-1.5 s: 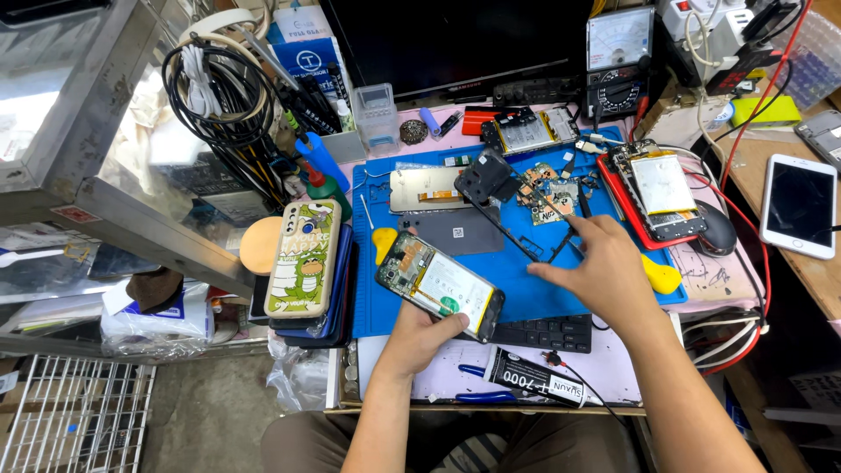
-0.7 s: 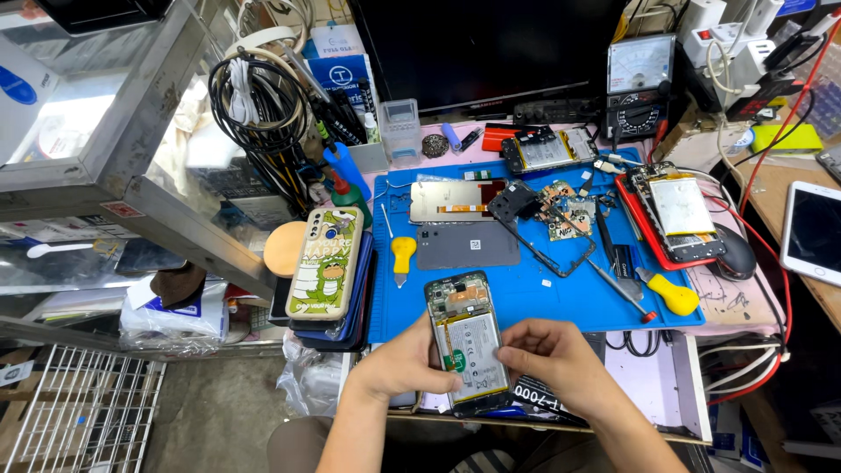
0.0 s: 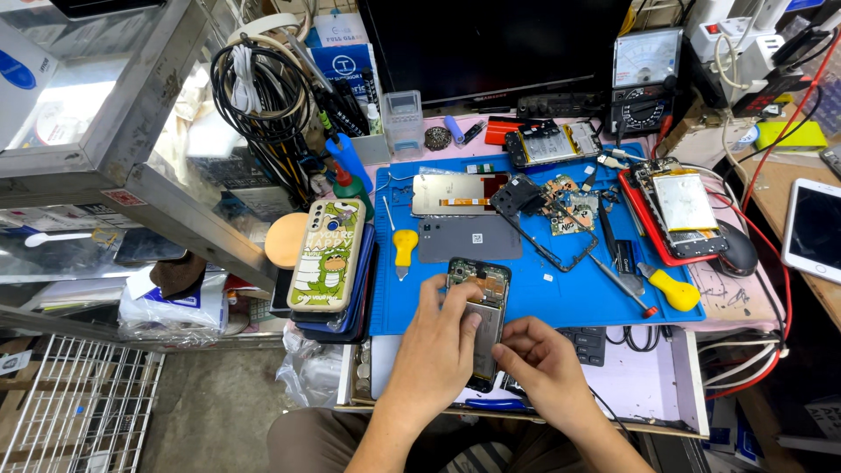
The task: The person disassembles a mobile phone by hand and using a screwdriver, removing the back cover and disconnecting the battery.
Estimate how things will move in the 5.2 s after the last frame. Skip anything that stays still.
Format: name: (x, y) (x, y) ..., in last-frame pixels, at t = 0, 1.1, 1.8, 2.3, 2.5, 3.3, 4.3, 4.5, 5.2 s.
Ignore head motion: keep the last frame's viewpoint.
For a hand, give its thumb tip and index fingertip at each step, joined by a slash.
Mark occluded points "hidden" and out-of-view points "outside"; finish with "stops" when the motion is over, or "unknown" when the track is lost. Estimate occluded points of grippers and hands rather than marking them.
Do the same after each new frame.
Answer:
phone chassis: (481, 323) (479, 323) (491, 319) (496, 318) (526, 303) (548, 320) (540, 358) (532, 386) (515, 326)
white phone battery with yellow edges: (484, 339) (477, 333) (487, 333) (495, 327) (524, 312) (543, 331) (516, 358) (514, 376) (512, 319)
small thin flex cable: hidden hidden hidden hidden (514, 283) (541, 252) stops
left hand: (474, 314)/(475, 288) (455, 306)/(443, 273) (472, 293)/(470, 284) (484, 286)/(478, 282) (503, 260)/(500, 252) (530, 337)/(508, 299) (489, 345)/(508, 328) (490, 352)/(508, 334) (506, 337)/(514, 329)
right hand: (498, 350)/(498, 338) (505, 344)/(504, 337) (510, 348)/(511, 337) (517, 334)/(516, 327) (550, 321)/(550, 314) (564, 350)/(568, 340) (577, 385)/(539, 344) (596, 384)/(532, 355) (512, 348)/(512, 298)

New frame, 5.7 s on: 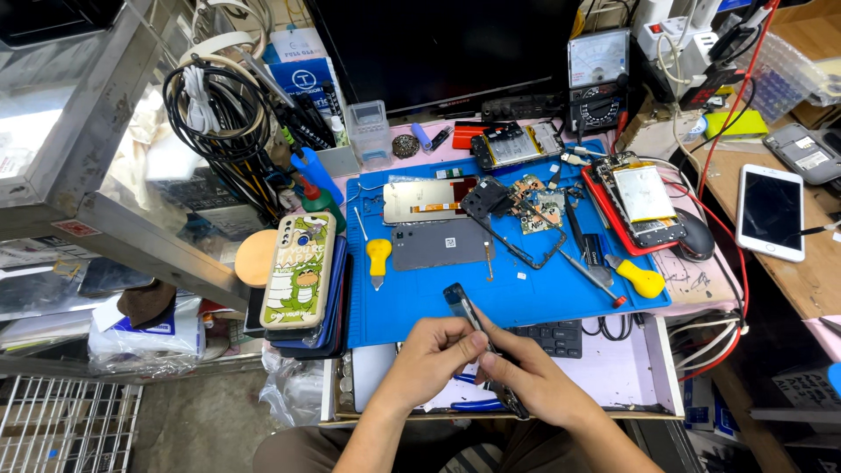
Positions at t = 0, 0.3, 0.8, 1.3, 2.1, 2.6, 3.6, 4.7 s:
phone chassis: (481, 339) (480, 338) (502, 317) (520, 309) (547, 293) (484, 341) (481, 339) (457, 343)
white phone battery with yellow edges: (469, 322) (467, 321) (457, 310) (426, 262) (430, 241) stops
left hand: (481, 338)/(481, 357) (479, 331)/(484, 355) (441, 312)/(432, 334) (418, 262)/(394, 238) (466, 284)/(451, 253) (437, 312)/(438, 286) (459, 318)/(456, 308) (439, 373)/(417, 266)
right hand: (480, 357)/(470, 310) (487, 354)/(457, 329) (525, 314)/(494, 302) (550, 295)/(508, 287) (547, 317)/(543, 286) (525, 355)/(486, 334) (481, 378)/(479, 341) (511, 332)/(468, 338)

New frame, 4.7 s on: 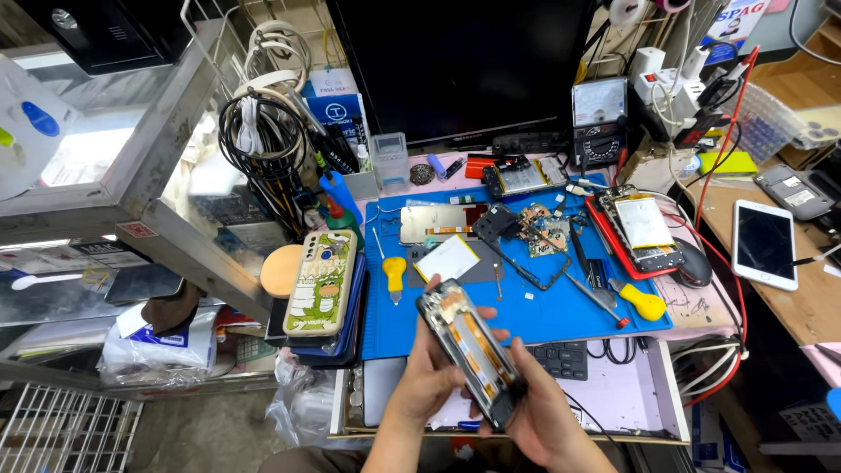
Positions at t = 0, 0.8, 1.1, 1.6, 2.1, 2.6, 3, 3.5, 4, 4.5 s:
phone chassis: (472, 352) (475, 330) (470, 324) (473, 327) (470, 327) (468, 330) (460, 327) (453, 330) (455, 335) (457, 344)
left hand: (457, 373)/(436, 279) (488, 324)/(435, 260) (491, 333)/(440, 261) (495, 341)/(443, 264) (491, 342)/(438, 265) (486, 381)/(427, 271) (472, 375)/(433, 268) (476, 364)/(426, 263) (459, 344)/(427, 270) (427, 310)/(420, 281)
right hand: (522, 345)/(481, 351) (500, 379)/(487, 352) (498, 391)/(484, 365) (499, 395)/(484, 370) (495, 391)/(480, 368) (494, 387)/(480, 363) (487, 391)/(475, 365) (486, 390)/(478, 366) (488, 393)/(482, 366) (487, 401)/(495, 366)

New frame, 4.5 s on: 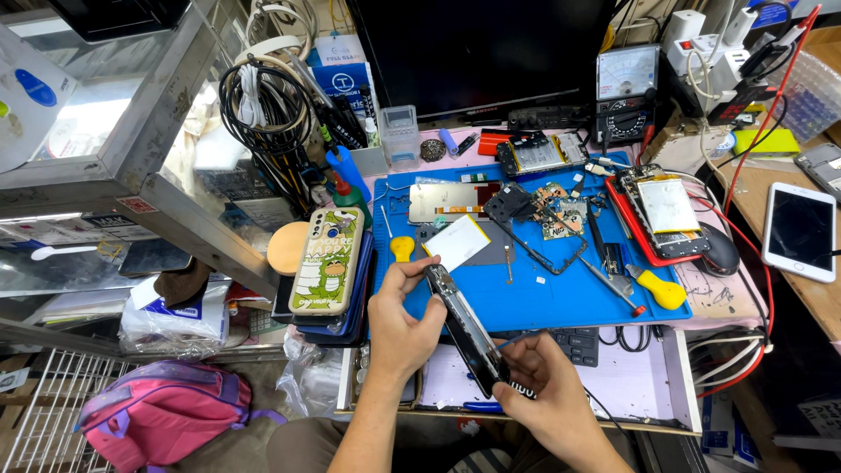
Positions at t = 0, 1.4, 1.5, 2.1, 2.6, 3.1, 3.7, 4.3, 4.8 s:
phone chassis: (468, 328) (504, 391) (508, 384) (529, 360) (551, 330) (600, 355) (564, 368) (529, 364) (513, 415)
phone display panel with ribbon cable: hidden (464, 380) (471, 369) (474, 335) (496, 340) (396, 292) (310, 258) (203, 193) (81, 119)
left hand: (437, 294)/(431, 263) (478, 355)/(480, 304) (483, 356)/(470, 298) (490, 419)/(465, 349) (493, 382)/(473, 346) (371, 290)/(373, 256) (284, 280)/(265, 230) (26, 112)/outside (452, 429)/(511, 351)
right hand: (497, 387)/(506, 352) (522, 406)/(501, 367) (534, 392)/(507, 359) (524, 362)/(516, 340) (534, 338)/(530, 315) (578, 351)/(569, 325) (551, 368)/(539, 348) (521, 349)/(505, 339) (536, 338)/(468, 390)

